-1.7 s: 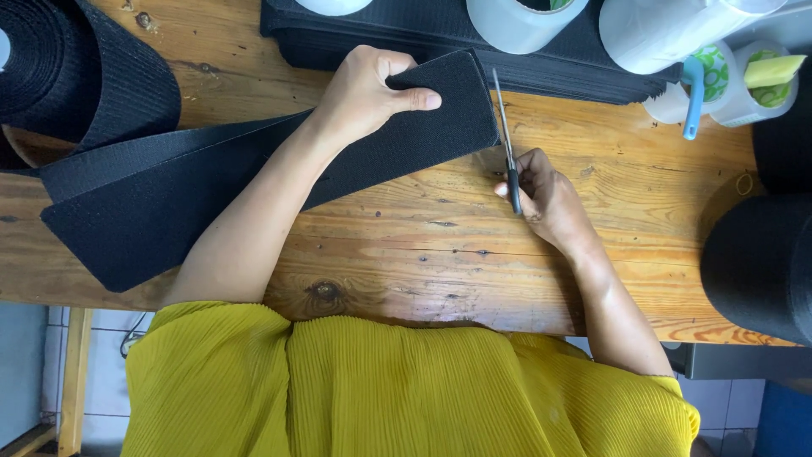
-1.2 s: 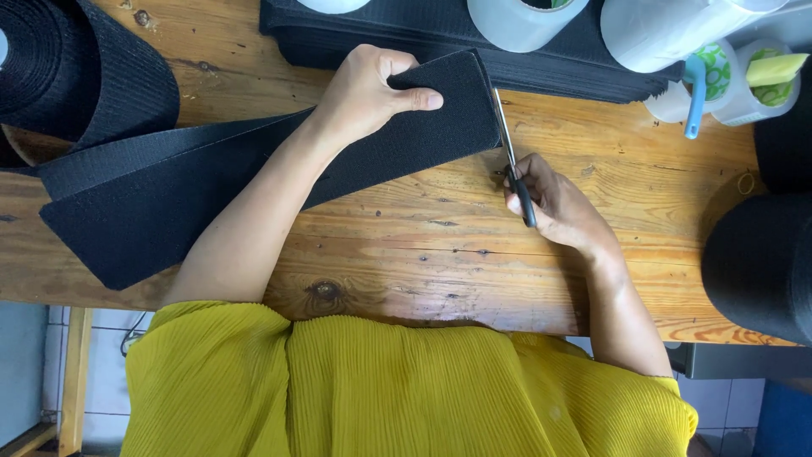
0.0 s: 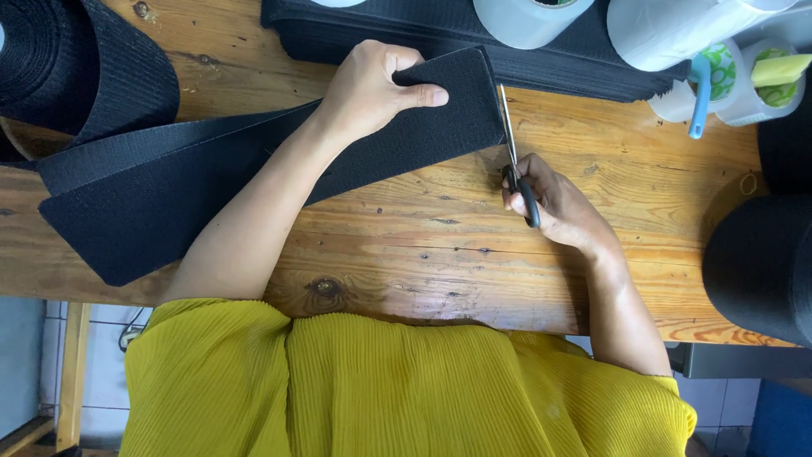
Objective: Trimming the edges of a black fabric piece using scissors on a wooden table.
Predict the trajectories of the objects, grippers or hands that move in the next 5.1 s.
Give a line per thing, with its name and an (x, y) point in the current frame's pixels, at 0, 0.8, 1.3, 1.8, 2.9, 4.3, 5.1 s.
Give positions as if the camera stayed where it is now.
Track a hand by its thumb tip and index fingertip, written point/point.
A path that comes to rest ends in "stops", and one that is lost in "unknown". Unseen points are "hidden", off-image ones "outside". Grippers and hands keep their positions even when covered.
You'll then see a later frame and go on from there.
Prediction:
left hand: (450, 98)/(409, 102) (452, 103)/(408, 104) (451, 102)/(402, 103) (450, 99)/(393, 98) (446, 99)/(437, 92) (450, 105)/(388, 93) (449, 102)/(393, 98)

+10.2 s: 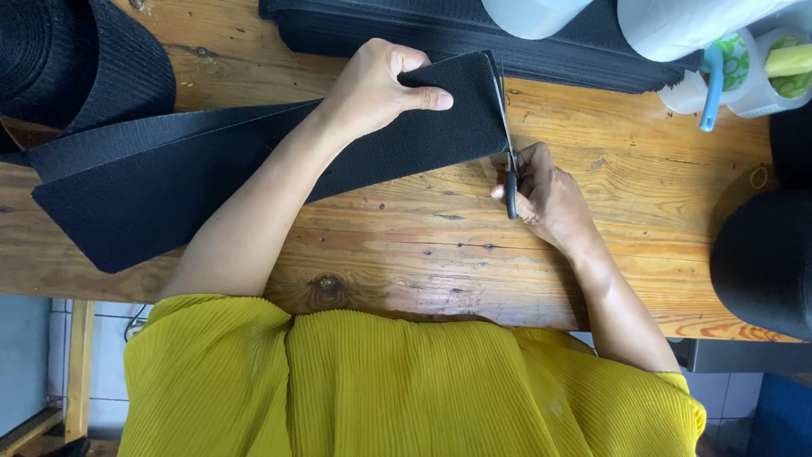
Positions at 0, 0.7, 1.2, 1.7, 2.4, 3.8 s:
black-handled scissors: (510, 151) (510, 149) (509, 146) (508, 147) (517, 142) (569, 136)
left hand: (454, 104)/(387, 84) (453, 105)/(405, 82) (454, 107)/(400, 87) (453, 107)/(393, 85) (457, 118)/(449, 107) (459, 147)/(408, 127)
right hand: (491, 191)/(515, 168) (493, 188)/(520, 168) (492, 188)/(519, 169) (491, 187)/(519, 170) (500, 181)/(519, 166) (582, 169)/(597, 156)

